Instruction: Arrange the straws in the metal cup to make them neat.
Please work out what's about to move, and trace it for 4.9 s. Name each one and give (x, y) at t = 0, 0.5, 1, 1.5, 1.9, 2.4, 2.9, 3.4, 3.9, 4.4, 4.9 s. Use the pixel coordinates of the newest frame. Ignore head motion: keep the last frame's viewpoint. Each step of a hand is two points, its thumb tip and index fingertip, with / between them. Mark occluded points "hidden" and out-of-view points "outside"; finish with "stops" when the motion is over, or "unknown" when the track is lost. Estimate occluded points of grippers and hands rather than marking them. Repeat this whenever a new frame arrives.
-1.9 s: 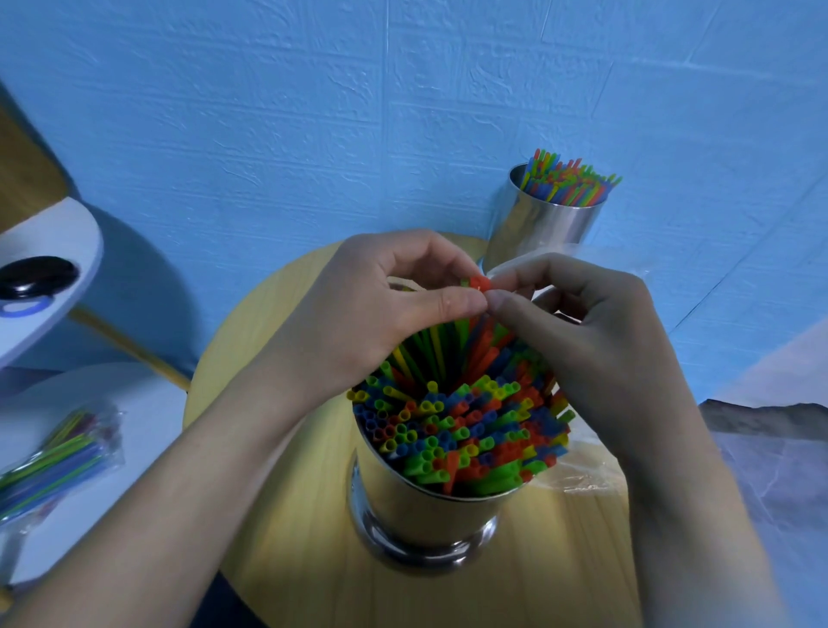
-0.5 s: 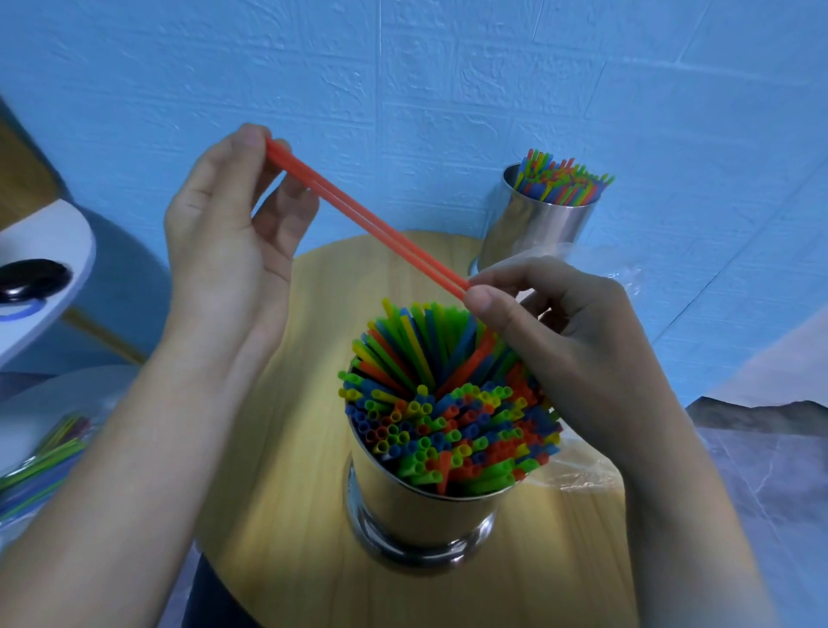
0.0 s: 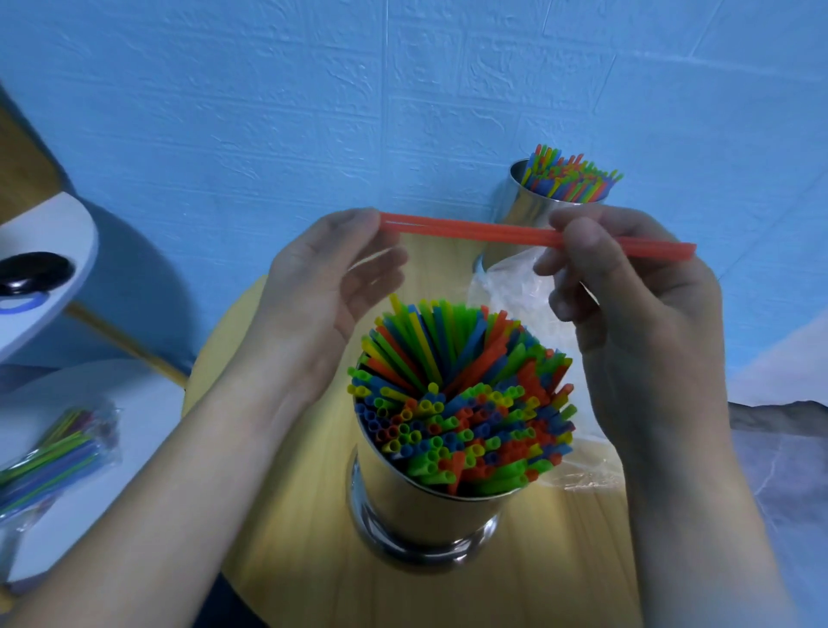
pair of red straws: (537, 237) (550, 296) (498, 343) (493, 352) hidden hidden hidden hidden hidden hidden hidden
blue straw: hidden hidden hidden hidden (450, 291) (430, 243) (508, 276) (608, 278) (524, 314) hidden hidden
left hand: (371, 219)/(380, 227) (447, 340)/(444, 307) (464, 327)/(464, 313) (478, 315)/(471, 315) (430, 204)/(434, 221) (322, 177)/(330, 185) (374, 235)/(382, 247) (449, 337)/(439, 315) (444, 327)/(444, 319) (447, 318)/(448, 312) (453, 311)/(449, 308)
right hand: (577, 222)/(556, 228) (574, 236)/(543, 282) (532, 270)/(500, 287) (501, 310)/(508, 319) (510, 304)/(509, 327) (505, 306)/(513, 277) (532, 291)/(535, 280) (696, 217)/(643, 267) (537, 276)/(549, 250) (513, 302)/(517, 304) (509, 314)/(504, 323)

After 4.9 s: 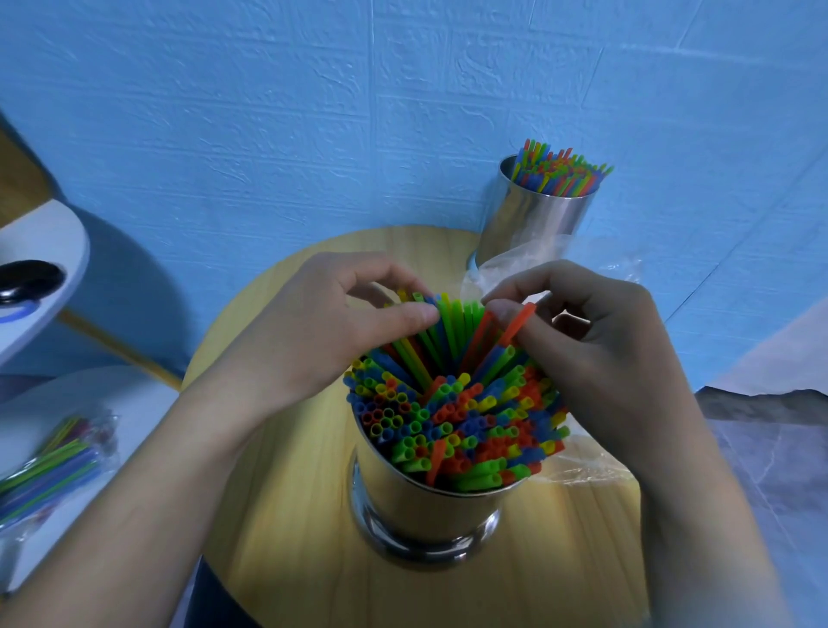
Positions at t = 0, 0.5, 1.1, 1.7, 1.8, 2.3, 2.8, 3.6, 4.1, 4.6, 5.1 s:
pair of blue and green straws: hidden (409, 267) (396, 239) hidden hidden hidden hidden (470, 361) (476, 364) (469, 366) (469, 366)
yellow straw: hidden hidden hidden hidden hidden hidden hidden hidden (449, 333) (412, 278) (404, 240)
left hand: (440, 308)/(436, 305) (368, 181)/(369, 179) (302, 162)/(305, 156) unknown
right hand: (496, 309)/(491, 319) (508, 297)/(497, 318) (488, 303)/(478, 288) unknown

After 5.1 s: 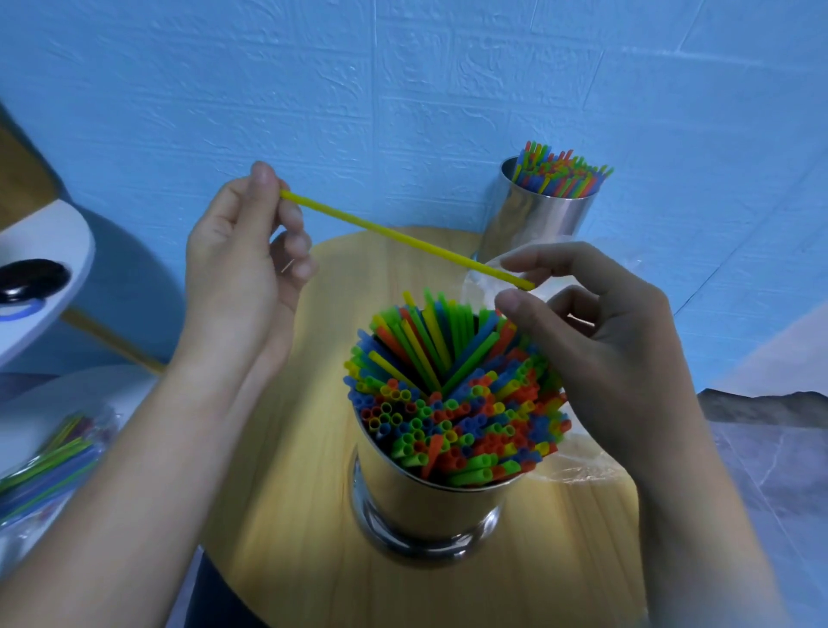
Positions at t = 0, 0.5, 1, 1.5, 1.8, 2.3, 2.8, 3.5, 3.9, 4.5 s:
yellow straw: (406, 240) (609, 245) (576, 280) (533, 281) (491, 336) hidden hidden hidden hidden hidden
green straw: hidden hidden hidden (444, 309) (419, 270) (385, 249) (464, 253) (568, 280) (511, 321) hidden
left hand: (269, 168)/(282, 195) (447, 296)/(439, 283) (447, 299)/(445, 301) (424, 252)/(447, 251) (368, 200)/(384, 202) (265, 196)/(279, 201) (326, 226)/(335, 235) (433, 320)/(446, 308) (408, 305)/(435, 291) (481, 318)/(489, 303)
right hand: (501, 296)/(506, 273) (669, 226)/(629, 238) (595, 250)/(572, 292) (512, 282)/(575, 194) (503, 289)/(504, 310) (502, 296)/(501, 296) (554, 264)/(542, 262) (577, 250)/(570, 286) (526, 284)/(533, 257) (510, 311)/(476, 322)

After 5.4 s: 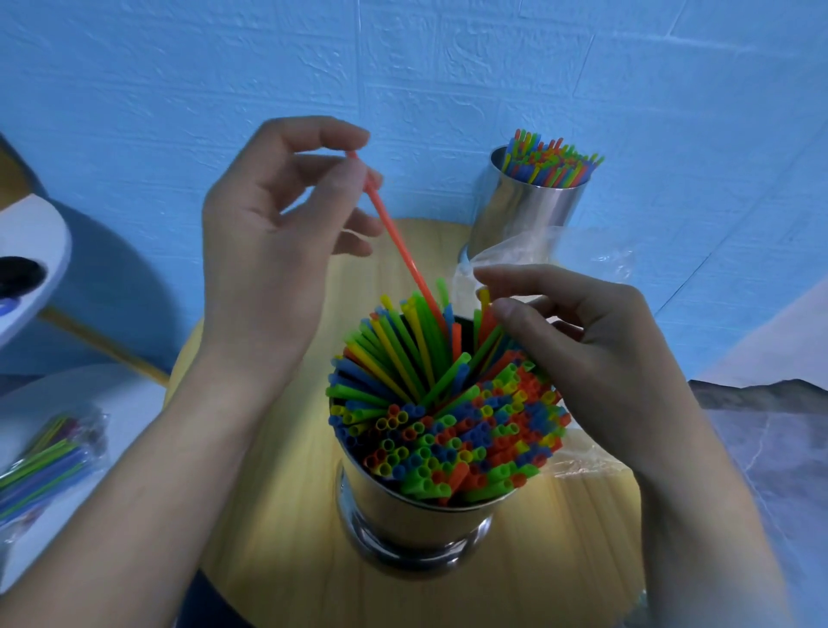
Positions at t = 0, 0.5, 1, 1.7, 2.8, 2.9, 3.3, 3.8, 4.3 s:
red straw: (402, 251) (378, 252) (406, 242) (609, 263) (492, 323) (481, 337) (479, 344) stops
blue straw: hidden hidden hidden hidden (405, 278) (390, 268) (377, 252) (389, 250) (583, 245)
left hand: (351, 166)/(362, 149) (278, 179)/(279, 169) (273, 195)/(273, 196) (459, 325)/(462, 296) (357, 202)/(373, 185) (322, 181)/(341, 160) (267, 194)/(275, 181) (266, 210)/(271, 199) (424, 263)/(418, 260)
right hand: (503, 304)/(475, 278) (490, 308)/(475, 276) (491, 306)/(480, 283) (664, 228)/(648, 249) (509, 289)/(515, 261) (502, 294)/(502, 289) (496, 303)/(493, 298) (503, 307)/(493, 274) (597, 236)/(576, 237)

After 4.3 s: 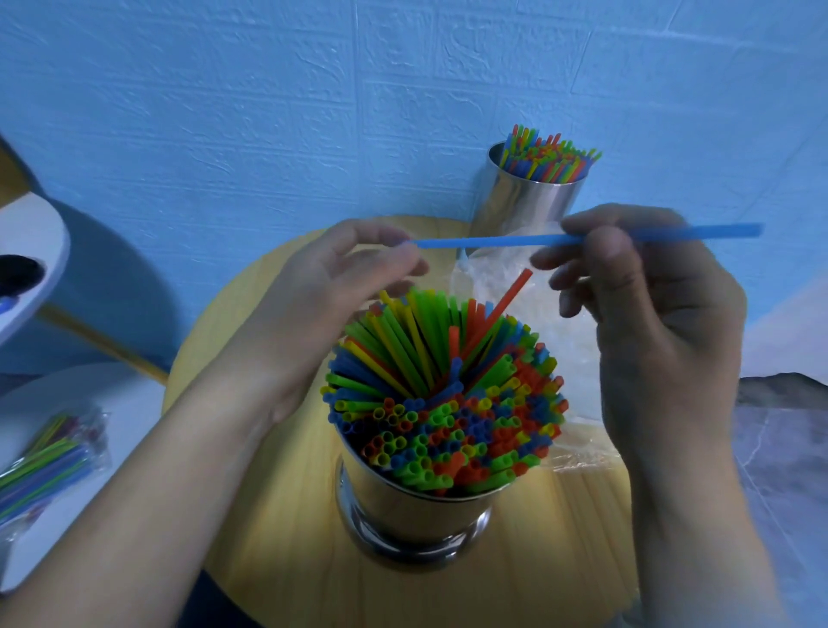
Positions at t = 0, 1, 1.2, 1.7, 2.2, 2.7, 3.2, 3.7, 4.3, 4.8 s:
blue straw: (580, 238) (476, 342) hidden hidden hidden hidden hidden hidden hidden hidden
green straw: hidden hidden hidden hidden hidden (455, 313) (403, 251) (458, 253) (601, 269) (517, 296)
left hand: (421, 258)/(416, 255) (462, 314)/(455, 305) (463, 312)/(458, 303) (460, 317)/(460, 307) (473, 317)/(461, 306) (451, 278)/(446, 273) (347, 184)/(346, 167) (329, 194)/(326, 199) (457, 304)/(454, 296) (474, 318)/(472, 297)
right hand: (594, 229)/(572, 230) (509, 279)/(475, 283) (501, 281)/(475, 291) (499, 300)/(464, 317) (497, 304)/(467, 312) (504, 297)/(471, 303) (499, 285)/(477, 294) (501, 286)/(490, 274) (664, 217)/(614, 259) (494, 295)/(514, 215)

